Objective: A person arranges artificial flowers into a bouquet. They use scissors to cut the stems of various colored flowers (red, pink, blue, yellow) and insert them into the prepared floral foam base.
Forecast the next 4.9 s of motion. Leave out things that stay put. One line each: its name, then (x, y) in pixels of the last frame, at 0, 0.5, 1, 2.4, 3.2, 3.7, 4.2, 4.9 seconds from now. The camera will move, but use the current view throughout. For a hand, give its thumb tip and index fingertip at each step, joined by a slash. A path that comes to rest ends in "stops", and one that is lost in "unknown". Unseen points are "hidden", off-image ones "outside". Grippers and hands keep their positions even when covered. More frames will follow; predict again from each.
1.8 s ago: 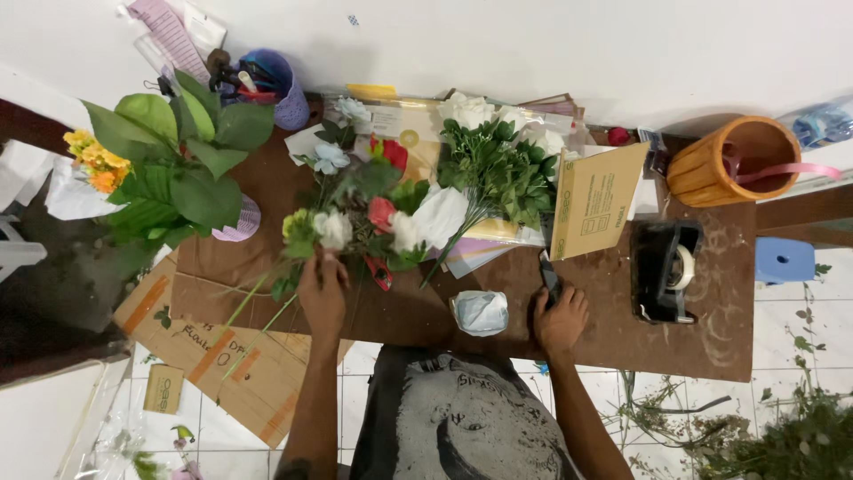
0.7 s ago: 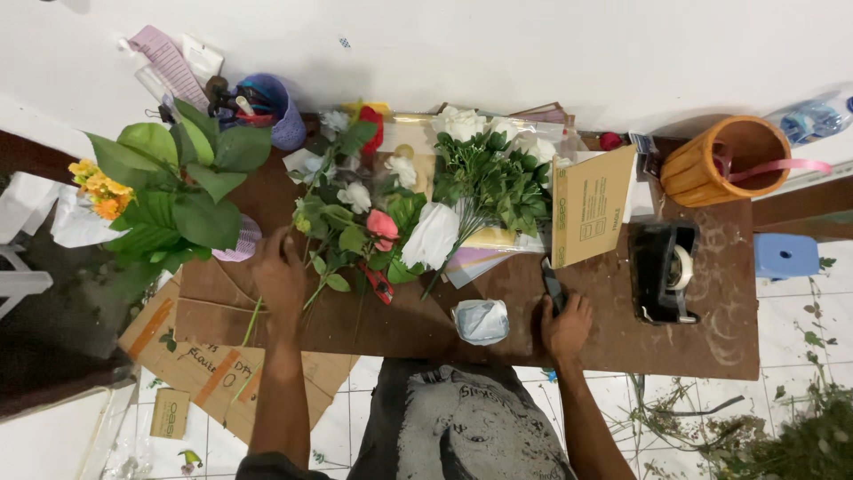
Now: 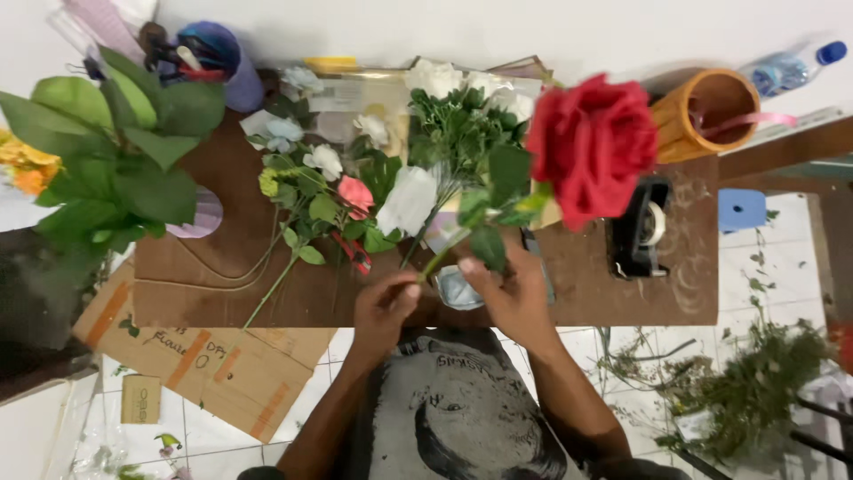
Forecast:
red rose stem: (590, 147) (514, 273) (492, 289) (199, 265) (302, 182) stops
black-handled scissors: (157, 51) (157, 51) (157, 51) (157, 51) (157, 51) (160, 45) (128, 50) (431, 310)
left hand: (420, 287)/(418, 275) (469, 309)/(465, 284) (463, 310)/(456, 305) (289, 310)/(288, 312) (243, 150)/(242, 130) (163, 65)/(133, 53) (110, 106)/(81, 104) (393, 384)/(389, 368)
right hand: (461, 262)/(467, 262) (472, 282)/(488, 296) (470, 288)/(483, 279) (501, 427)/(512, 428) (466, 304)/(462, 279) (501, 294)/(503, 272) (453, 296)/(442, 280) (438, 327)/(410, 308)

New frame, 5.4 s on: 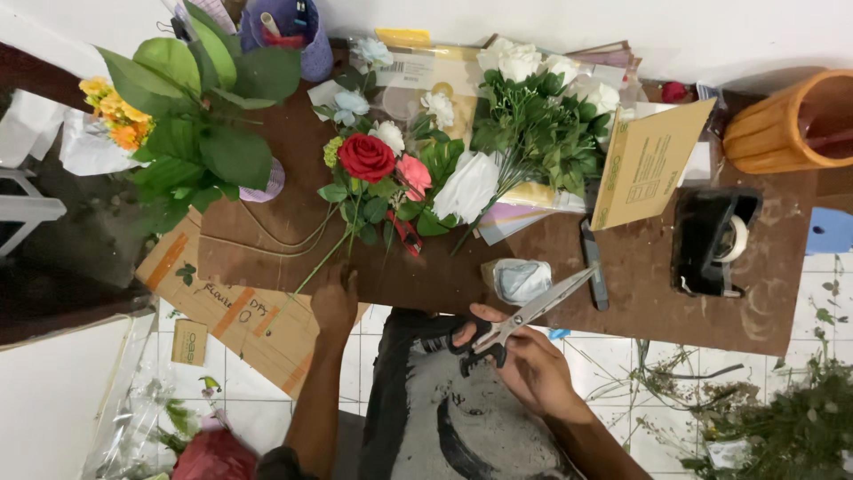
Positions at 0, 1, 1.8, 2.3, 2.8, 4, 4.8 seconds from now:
red rose stem: (367, 157) (350, 117) (302, 102) stops
pink rose stem: (413, 177) (404, 166) (380, 170) (419, 182) (267, 15) (391, 300) (372, 313)
black-handled scissors: (513, 323) (532, 304) (532, 296) (526, 293) (536, 299) (467, 292) (454, 299)
left hand: (354, 274)/(341, 260) (352, 200)/(352, 196) (333, 221)/(328, 202) (365, 215)/(366, 211) (280, 155)/(280, 137) (374, 202)/(356, 197) (356, 217)/(356, 209)
right hand: (503, 345)/(471, 307) (498, 342)/(493, 300) (501, 330)/(497, 295) (498, 328)/(494, 291) (507, 332)/(504, 294) (469, 334)/(466, 294) (456, 347)/(448, 294)

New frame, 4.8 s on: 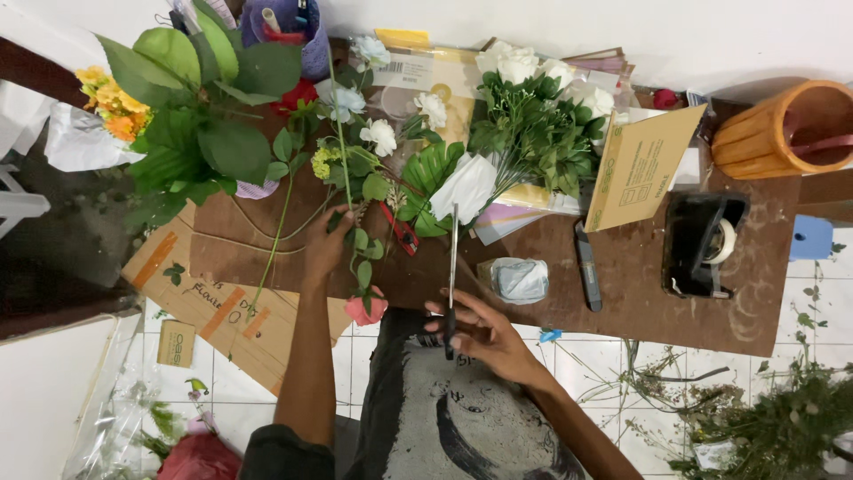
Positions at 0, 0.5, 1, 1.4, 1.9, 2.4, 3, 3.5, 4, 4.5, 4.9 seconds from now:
pink rose stem: (367, 308) (347, 301) (358, 309) (378, 313) stops
pale blue flower stem: (344, 103) (344, 103) (344, 103) (344, 103) (315, 88) (268, 88) (271, 97) (291, 105) (324, 110) (344, 116) (442, 111)
black-handled scissors: (450, 293) (444, 293) (460, 307) (447, 296) (455, 285) (423, 294) (411, 277) (425, 278) (429, 270) (419, 266) (422, 240)
yellow-green flower sprig: (325, 163) (325, 163) (351, 188) (352, 214) stops
left hand: (350, 213)/(350, 205) (371, 212)/(372, 203) (386, 199)/(381, 195) (333, 171)/(329, 162) (323, 151)/(324, 147) (308, 142)/(305, 139) (315, 138)/(315, 147) (330, 151)/(323, 145) (346, 151)/(340, 150) (347, 161)/(347, 141) (325, 26)/(328, 10)
right hand: (452, 342)/(444, 289) (446, 349)/(437, 294) (459, 320)/(452, 288) (441, 327)/(439, 290) (458, 301)/(444, 277) (427, 333)/(430, 286) (423, 317)/(416, 277) (429, 320)/(425, 275) (431, 319)/(432, 273) (418, 307)/(421, 274) (417, 279)/(433, 250)

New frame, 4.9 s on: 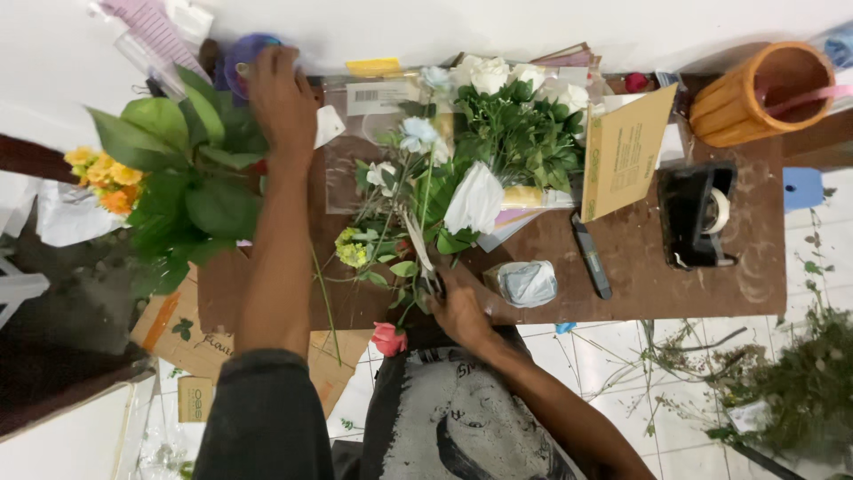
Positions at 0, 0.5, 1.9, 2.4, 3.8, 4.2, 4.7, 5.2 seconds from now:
black-handled scissors: (422, 260) (428, 251) (429, 257) (430, 259) (437, 270) (466, 338) (567, 348) (564, 372)
left hand: (295, 74)/(294, 59) (267, 81)/(267, 81) (198, 69)/(204, 63) (118, 43)/(123, 39) (292, 162)/(292, 143) (360, 289)/(361, 276) (425, 267)/(432, 256) (398, 290)/(403, 275)
right hand: (425, 299)/(435, 268) (448, 296)/(440, 256) (446, 298)/(443, 271) (439, 298)/(444, 273) (444, 304)/(455, 277) (473, 379)/(466, 332) (568, 403)/(552, 359) (623, 438)/(533, 367)

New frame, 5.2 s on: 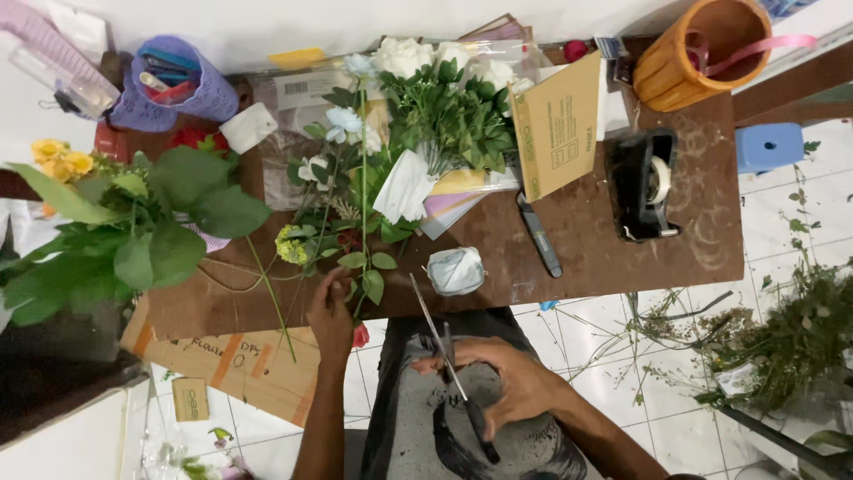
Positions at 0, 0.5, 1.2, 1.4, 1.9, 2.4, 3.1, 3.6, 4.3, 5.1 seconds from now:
pale blue flower stem: (344, 124) (344, 124) (344, 124) (344, 124) (344, 124) (338, 124) (324, 131) (318, 125) (327, 136) (331, 139)
black-handled scissors: (449, 367) (429, 343) (433, 350) (437, 346) (388, 314) (363, 269) (346, 258) (345, 236) stops
yellow-green flower sprig: (293, 244) (293, 244) (289, 234) (284, 234) (284, 244) (274, 242) stops
left hand: (336, 285)/(341, 270) (340, 293)/(344, 282) (306, 251)/(305, 246) (293, 256)/(294, 248) (291, 269)/(291, 256) (322, 222)/(318, 211) (306, 225)/(308, 213) (294, 212)/(293, 203) (294, 215)/(298, 209) (296, 223)/(296, 214)
right hand: (492, 432)/(428, 362) (433, 406)/(409, 361) (455, 430)/(420, 366) (458, 422)/(424, 362) (388, 360)/(384, 323) (357, 295)/(360, 274) (341, 289)/(348, 270) (340, 259)/(343, 246) stops

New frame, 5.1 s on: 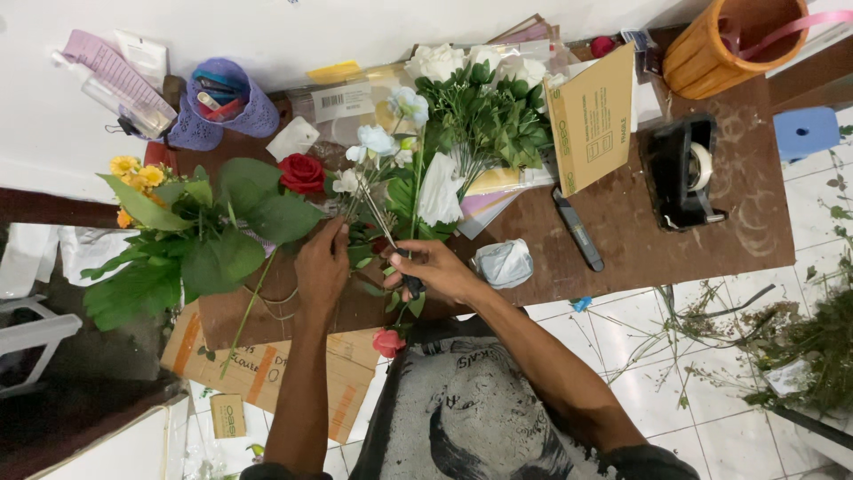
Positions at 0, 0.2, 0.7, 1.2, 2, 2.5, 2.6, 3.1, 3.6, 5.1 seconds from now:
pale blue flower stem: (376, 141) (374, 139) (395, 152) (392, 158) (385, 156) (387, 165) (389, 159) (405, 170) (393, 172) (391, 172)
black-handled scissors: (391, 240) (390, 238) (392, 241) (396, 249) (393, 247) (398, 245) (395, 248) (403, 247) (403, 243) (399, 258)
left hand: (345, 225)/(342, 217) (343, 229)/(343, 217) (344, 229)/(344, 220) (347, 234)/(347, 225) (343, 235)/(344, 227) (345, 239)/(347, 229) (345, 237)/(347, 227) (354, 242)/(358, 228) (353, 245)/(354, 232) (350, 245)/(351, 235)
right hand: (394, 257)/(387, 249) (390, 254)/(383, 246) (390, 262)/(387, 254) (393, 267)/(391, 256) (393, 261)/(388, 258) (408, 226)/(395, 266) (401, 235)/(389, 268) (387, 261)/(394, 268) (392, 253)/(402, 272) (393, 286)/(396, 267)

